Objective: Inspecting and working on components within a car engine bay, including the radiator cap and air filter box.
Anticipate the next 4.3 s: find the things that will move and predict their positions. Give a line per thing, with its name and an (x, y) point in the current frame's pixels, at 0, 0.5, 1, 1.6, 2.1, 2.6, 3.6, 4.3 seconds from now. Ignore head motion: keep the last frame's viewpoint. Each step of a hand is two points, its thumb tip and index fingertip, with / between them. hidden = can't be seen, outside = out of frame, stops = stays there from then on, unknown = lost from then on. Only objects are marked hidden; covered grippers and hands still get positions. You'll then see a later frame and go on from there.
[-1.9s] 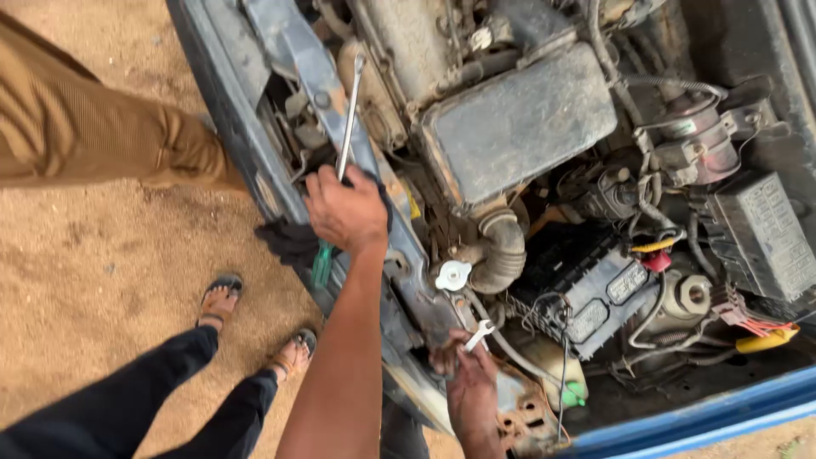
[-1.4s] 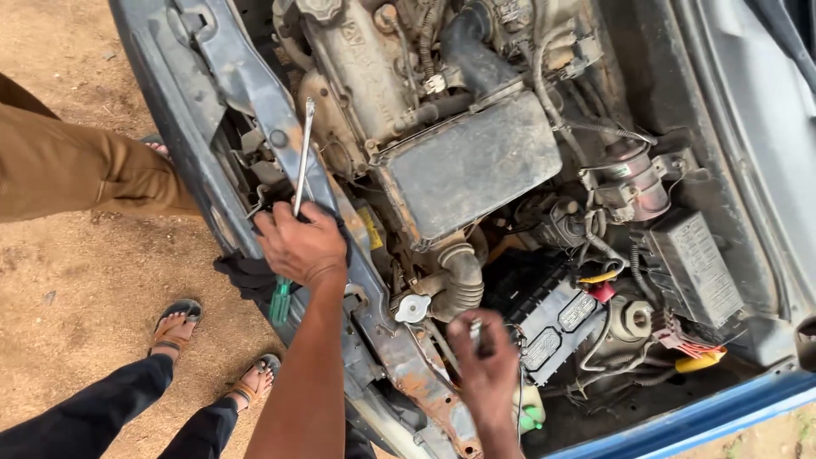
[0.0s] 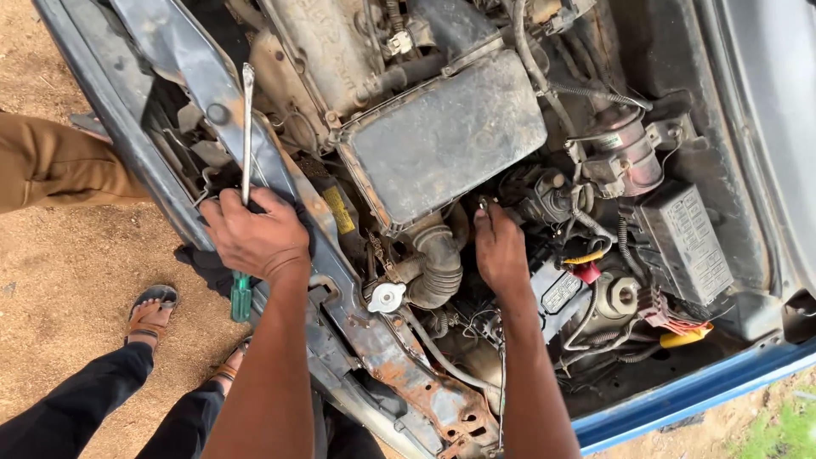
small silver wrench: (486, 208) (480, 203) (485, 202) (471, 205) (464, 214) (485, 200) (485, 214) (480, 201)
black cloth rag: (219, 265) (225, 266) (227, 266) (226, 260) (230, 261) (237, 263) (236, 261) (240, 270)
right hand: (481, 213)/(483, 208) (475, 201)/(475, 194) (474, 201)/(475, 190) (467, 206)/(475, 197) (460, 215)/(456, 218) (476, 200)/(476, 195) (483, 211)/(481, 211) (476, 200)/(476, 198)

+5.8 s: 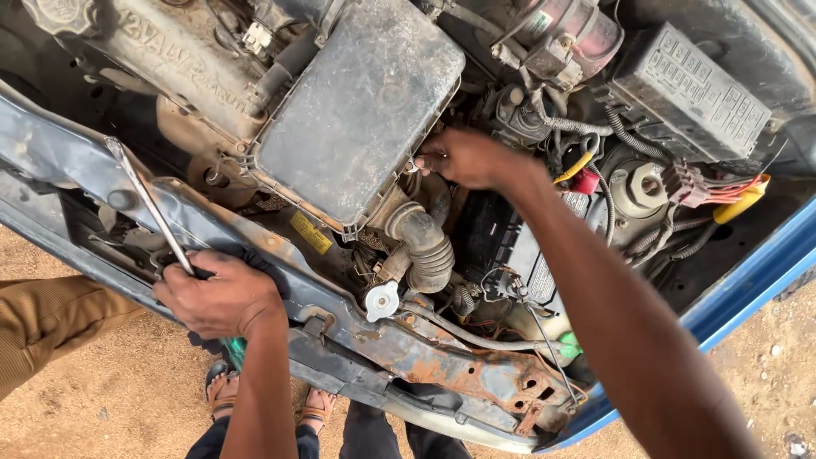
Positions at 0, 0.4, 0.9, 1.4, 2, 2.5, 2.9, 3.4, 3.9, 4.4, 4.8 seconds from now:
small silver wrench: (430, 159) (416, 169) (422, 162) (419, 175) (417, 179) (424, 156) (419, 160) (416, 152) (419, 150) (409, 154) (408, 151)
long green-handled screwdriver: (180, 258) (175, 255) (179, 257) (181, 260) (182, 257) (178, 254) (227, 250) (295, 144) stops
black cloth rag: (213, 337) (203, 333) (208, 338) (208, 340) (206, 333) (209, 339) (194, 329) (205, 290) (204, 294) (198, 291) (196, 288)
left hand: (195, 253)/(191, 268) (190, 249)/(182, 267) (196, 249)/(192, 271) (194, 253)/(190, 272) (197, 248)/(192, 268) (194, 250)/(194, 270) (228, 239)/(220, 240) (315, 133)/(294, 132) (313, 128)/(297, 122) stops
right hand: (418, 165)/(420, 156) (419, 176)/(413, 176) (417, 159)/(423, 156) (414, 176)/(421, 178) (415, 173)/(420, 189) (416, 154)/(420, 147) (426, 162)/(413, 148) (414, 161)/(416, 149) (405, 146)/(430, 174) (406, 146)/(421, 169) (406, 142)/(416, 173)

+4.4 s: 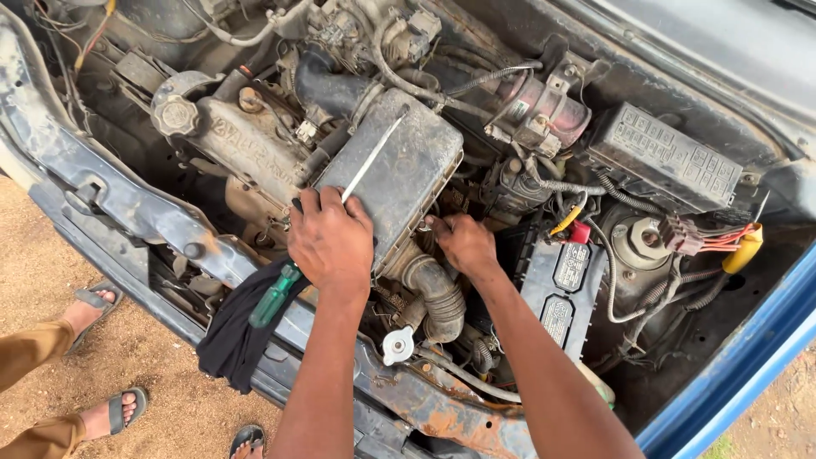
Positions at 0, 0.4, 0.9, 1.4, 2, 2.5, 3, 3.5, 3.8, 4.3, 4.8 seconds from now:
small silver wrench: (430, 226) (428, 223) (436, 224) (433, 220) (433, 216) (432, 217) (437, 213) (436, 210) (467, 203) (658, 403) (636, 432)
black cloth rag: (246, 329) (244, 327) (246, 326) (245, 331) (249, 325) (251, 316) (250, 311) (247, 305) (250, 317) (262, 317) (280, 304)
right hand: (426, 219)/(441, 239) (426, 215)/(437, 243) (434, 223)/(438, 242) (435, 214)/(446, 220) (430, 213)/(450, 220) (432, 211)/(439, 211) (431, 210)/(437, 211) (439, 204)/(443, 196) (470, 202)/(481, 202) (637, 374)/(652, 373) (632, 421)/(631, 399)

